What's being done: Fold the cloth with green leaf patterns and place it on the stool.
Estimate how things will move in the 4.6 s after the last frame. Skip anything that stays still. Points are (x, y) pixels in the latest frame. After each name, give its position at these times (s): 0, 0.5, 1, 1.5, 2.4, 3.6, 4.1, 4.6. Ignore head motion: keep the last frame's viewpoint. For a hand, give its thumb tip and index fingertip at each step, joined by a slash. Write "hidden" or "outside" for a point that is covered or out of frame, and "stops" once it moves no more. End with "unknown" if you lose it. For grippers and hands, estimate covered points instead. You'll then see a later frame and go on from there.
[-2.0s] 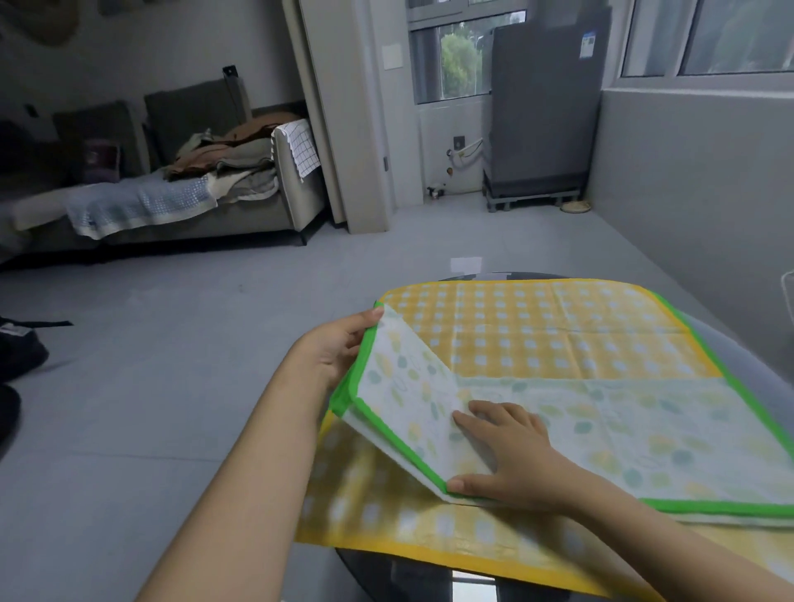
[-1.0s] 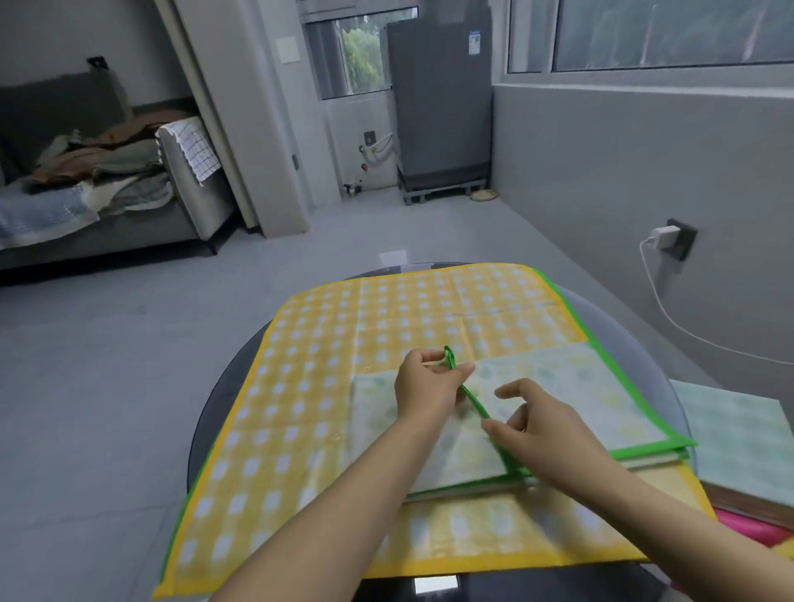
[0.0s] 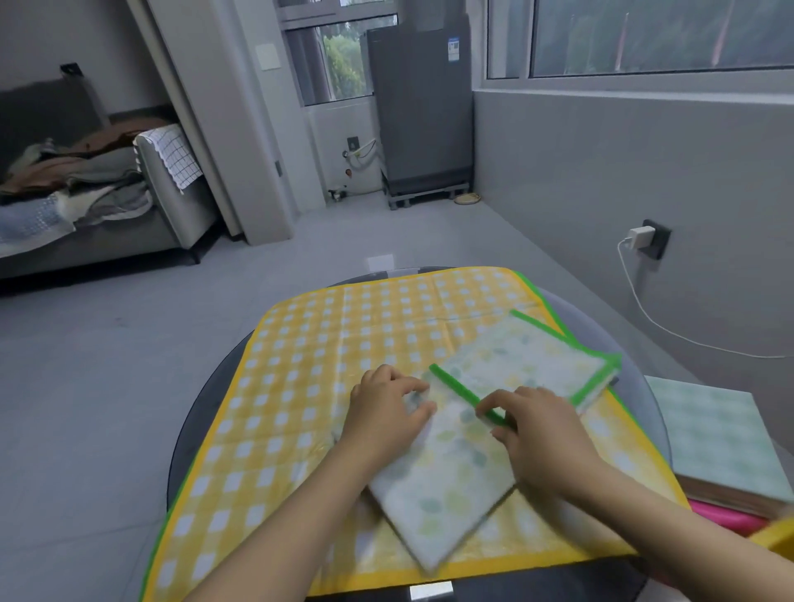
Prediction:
leaf-patterned cloth with green trim: (478, 428) (482, 402) (492, 408) (490, 405) (488, 403) (521, 464) (497, 466) (511, 464)
left hand: (435, 394)/(430, 376) (462, 427)/(449, 382) (467, 422)/(453, 381) (448, 371)/(440, 374) (414, 346)/(424, 367) (500, 417)/(491, 373) (445, 410)/(434, 373) (448, 414)/(435, 400)
right hand: (487, 411)/(473, 395) (482, 416)/(470, 381) (532, 417)/(526, 365) (522, 370)/(534, 360) (538, 349)/(539, 361) (521, 394)/(516, 359) (519, 403)/(526, 362) (530, 385)/(542, 391)

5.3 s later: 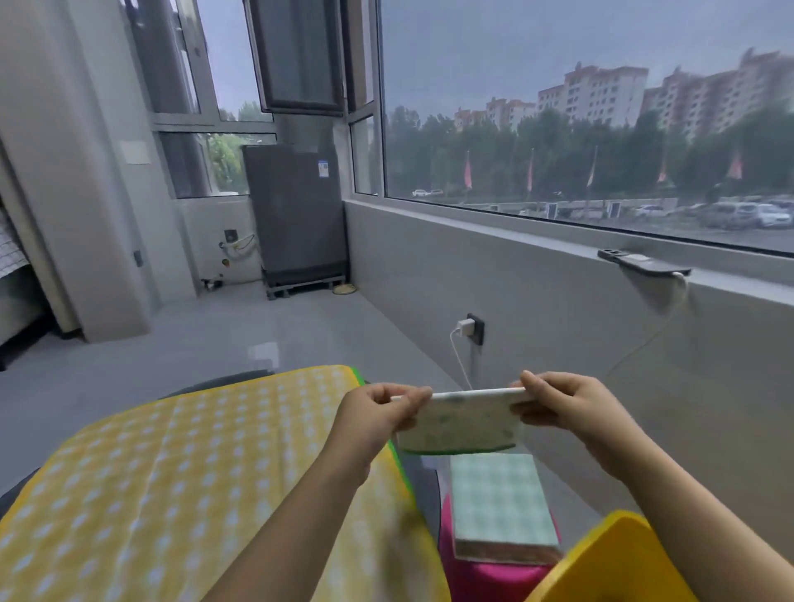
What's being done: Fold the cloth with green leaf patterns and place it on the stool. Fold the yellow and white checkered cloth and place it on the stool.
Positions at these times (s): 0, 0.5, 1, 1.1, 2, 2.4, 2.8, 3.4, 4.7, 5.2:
leaf-patterned cloth with green trim: (462, 420) (526, 414) (503, 484) (499, 491) (495, 495) (508, 482) (492, 490) stops
yellow and white checkered cloth: (217, 496) (217, 496) (217, 496) (217, 496) (217, 496) (217, 496) (217, 496) (217, 496) (269, 494) (269, 483)
left hand: (427, 394)/(422, 400) (490, 425)/(483, 405) (474, 508)/(472, 479) (474, 517)/(470, 489) (469, 522)/(464, 500) (502, 485)/(488, 462) (466, 423)/(451, 388) outside/(216, 587) outside outside
right hand: (519, 377)/(509, 391) (565, 428)/(566, 404) (544, 513)/(540, 492) (543, 519)/(537, 503) (537, 522)/(532, 507) (540, 480)/(535, 463) (489, 415)/(481, 389) (236, 590)/(230, 559) outside outside

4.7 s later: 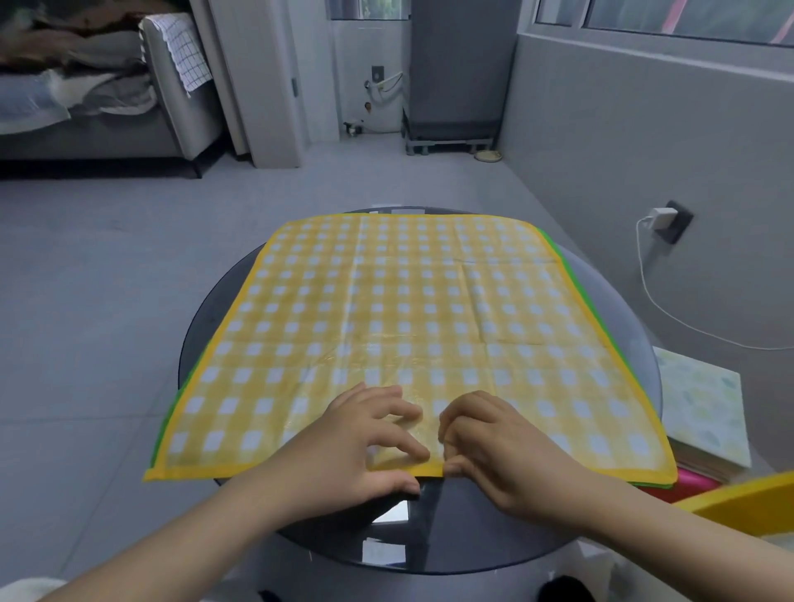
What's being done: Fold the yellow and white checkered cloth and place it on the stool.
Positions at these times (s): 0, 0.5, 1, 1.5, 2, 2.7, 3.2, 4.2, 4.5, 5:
yellow and white checkered cloth: (409, 329) (412, 320) (412, 325) (420, 351) (422, 351) (422, 341) (414, 340) stops
left hand: (428, 491)/(435, 454) (425, 409)/(424, 421) (428, 343)/(396, 354) (395, 272)/(393, 286) (415, 366)/(412, 334) (416, 378)/(413, 328) (418, 382)/(415, 327) (315, 371)/(313, 321) (312, 369)/(308, 322) (363, 307)/(362, 287)
right hand: (440, 457)/(451, 456) (459, 428)/(458, 417) (490, 344)/(489, 344) (459, 275)/(462, 278) (446, 312)/(449, 306) (454, 375)/(447, 323) (557, 370)/(559, 323) (423, 355)/(430, 307) (429, 354)/(429, 308) (435, 300)/(434, 274)

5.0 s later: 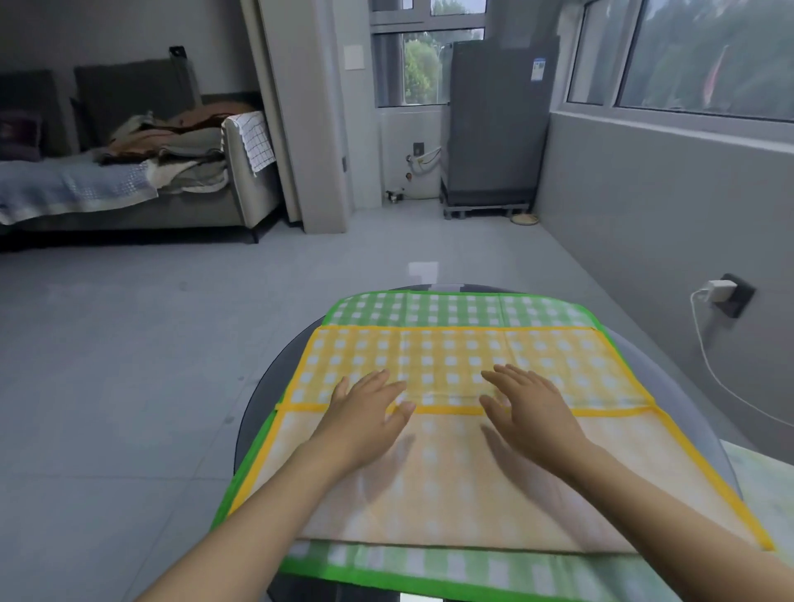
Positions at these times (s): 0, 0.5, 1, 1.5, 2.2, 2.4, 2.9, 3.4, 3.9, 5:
yellow and white checkered cloth: (459, 428) (452, 433) (455, 424) (465, 430) (476, 474) (475, 473) (471, 480) (481, 479) (483, 482) (471, 481)
left hand: (409, 398)/(408, 375) (410, 322)/(410, 318) (415, 312)/(408, 314) (409, 331)/(403, 336) (409, 504)/(399, 512) (403, 523)/(397, 531) (413, 545)/(400, 543) (465, 444)/(472, 422) (481, 453)/(478, 406) (478, 449)/(478, 404)
right hand: (481, 393)/(479, 364) (490, 325)/(490, 318) (497, 312)/(502, 311) (532, 317)/(532, 317) (544, 514)/(543, 514) (550, 527)/(551, 525) (544, 551)/(547, 545) (540, 551)/(543, 541) (514, 495)/(514, 479) (577, 419)/(583, 384)

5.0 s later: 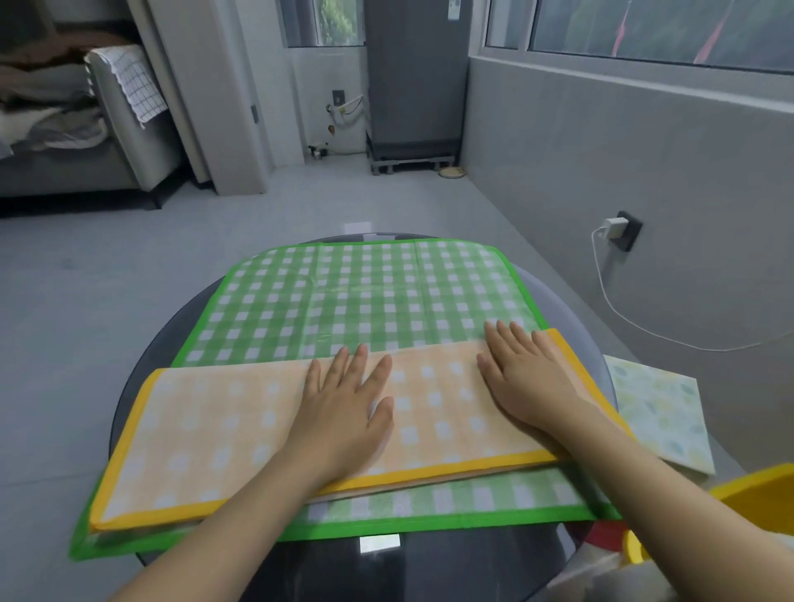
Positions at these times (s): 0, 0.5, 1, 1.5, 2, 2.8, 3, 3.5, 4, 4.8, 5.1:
yellow and white checkered cloth: (385, 422) (382, 418) (382, 418) (405, 414) (385, 419) (437, 420) (458, 415) (465, 407) (451, 406) (458, 368) (462, 378)
left hand: (387, 390)/(387, 347) (351, 387)/(345, 343) (243, 399)/(230, 357) (230, 377)/(231, 352) (197, 365)/(192, 344) (342, 278)/(339, 281) (395, 303)/(385, 303) (429, 333)/(418, 341) (410, 355)/(413, 345) (446, 405)/(430, 353) (437, 401)/(426, 352)
right hand: (481, 350)/(488, 317) (398, 372)/(399, 333) (398, 372)/(399, 333) (303, 405)/(295, 375) (288, 459)/(294, 369) (402, 341)/(381, 347) (433, 341)/(416, 350) (435, 428)/(441, 394) (455, 414)/(458, 375) (456, 408)/(444, 366) (497, 406)/(491, 349)

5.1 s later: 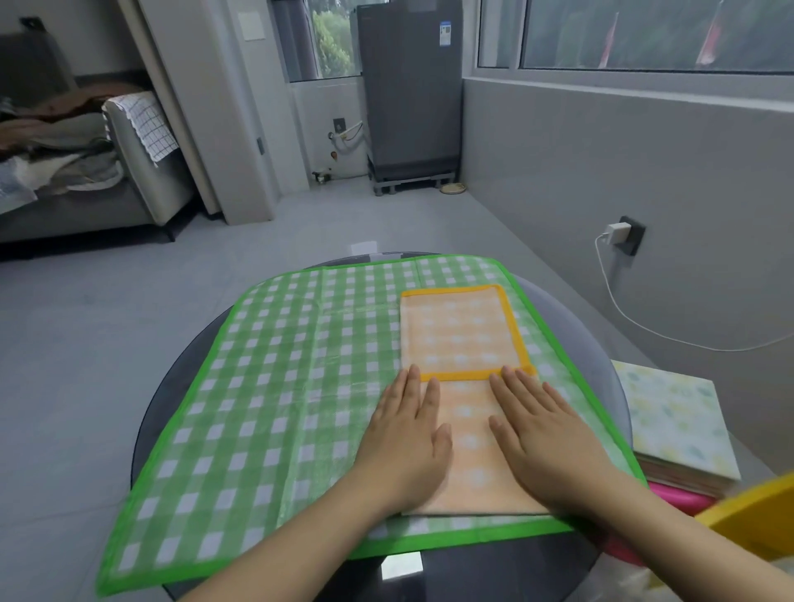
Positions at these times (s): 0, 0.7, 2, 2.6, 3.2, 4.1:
yellow and white checkered cloth: (469, 391) (476, 393) (487, 428) (489, 436) (484, 449) (489, 440)
left hand: (445, 415)/(432, 367) (425, 356)/(418, 353) (382, 345)/(408, 370) (424, 371)/(432, 377) (467, 401)/(459, 359) (427, 388)/(421, 369)
right hand: (504, 417)/(496, 361) (515, 348)/(524, 340) (540, 333)/(524, 362) (505, 374)/(501, 359) (501, 406)/(481, 354) (511, 368)/(516, 367)

